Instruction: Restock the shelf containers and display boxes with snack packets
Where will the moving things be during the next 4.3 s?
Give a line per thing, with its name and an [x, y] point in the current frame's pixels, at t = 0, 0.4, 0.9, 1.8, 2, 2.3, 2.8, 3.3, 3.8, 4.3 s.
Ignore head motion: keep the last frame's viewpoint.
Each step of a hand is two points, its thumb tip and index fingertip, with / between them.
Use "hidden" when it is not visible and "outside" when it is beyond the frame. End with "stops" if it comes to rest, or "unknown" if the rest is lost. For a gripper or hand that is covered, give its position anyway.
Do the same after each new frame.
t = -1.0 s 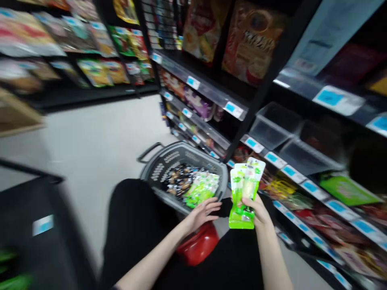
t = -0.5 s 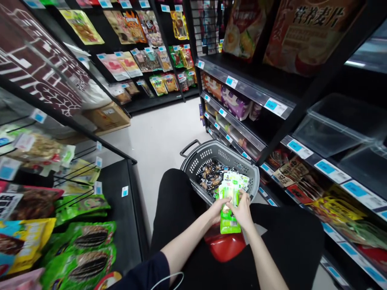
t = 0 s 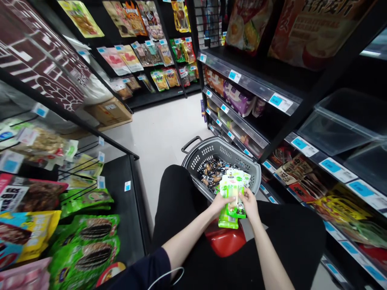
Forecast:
bunch of green snack packets: [229, 205] [228, 202] [228, 202] [228, 198] [228, 198] [227, 201] [226, 192] [226, 192] [231, 196] [233, 196]
green snack packet: [239, 201] [261, 189] [252, 191] [254, 191] [243, 185] hidden hidden hidden hidden hidden
green snack packet: hidden hidden hidden hidden hidden [233, 202] [261, 203] [251, 196] hidden hidden
left hand: [237, 200]/[235, 191] [233, 190]/[233, 191] [234, 192]/[234, 190] [231, 193]/[230, 189] [232, 193]/[230, 188] [234, 195]/[231, 188] [224, 184]/[228, 185] [227, 187]/[229, 187] [236, 196]/[234, 193] [240, 204]/[238, 198]
right hand: [238, 192]/[242, 195] [262, 187]/[260, 187] [251, 191]/[252, 190] [257, 187]/[256, 190] [250, 186]/[248, 190] [234, 194]/[235, 190] [258, 189]/[256, 192] [253, 191]/[253, 188] [238, 191]/[239, 192] [239, 192]/[241, 194]

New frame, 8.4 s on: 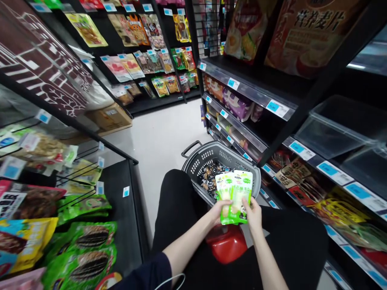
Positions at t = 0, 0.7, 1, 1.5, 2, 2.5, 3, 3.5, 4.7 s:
green snack packet: [242, 196] [258, 195] [279, 208] [255, 201] [244, 187] hidden hidden hidden hidden
green snack packet: hidden hidden hidden hidden hidden [237, 206] [265, 201] [272, 203] hidden
green snack packet: hidden hidden hidden hidden hidden hidden [230, 199] [229, 199] [245, 192]
left hand: [233, 203]/[240, 198] [233, 202]/[239, 196] [233, 202]/[240, 197] [232, 199]/[238, 196] [234, 202]/[237, 197] [241, 209]/[239, 199] [235, 196]/[236, 195] [231, 196]/[233, 195] [235, 196]/[234, 192]
right hand: [242, 199]/[242, 198] [259, 195]/[257, 192] [267, 199]/[268, 211] [261, 196]/[257, 203] [249, 193]/[247, 194] [239, 200]/[241, 202] [261, 194]/[259, 196] [269, 195]/[264, 201] [247, 196]/[249, 201]

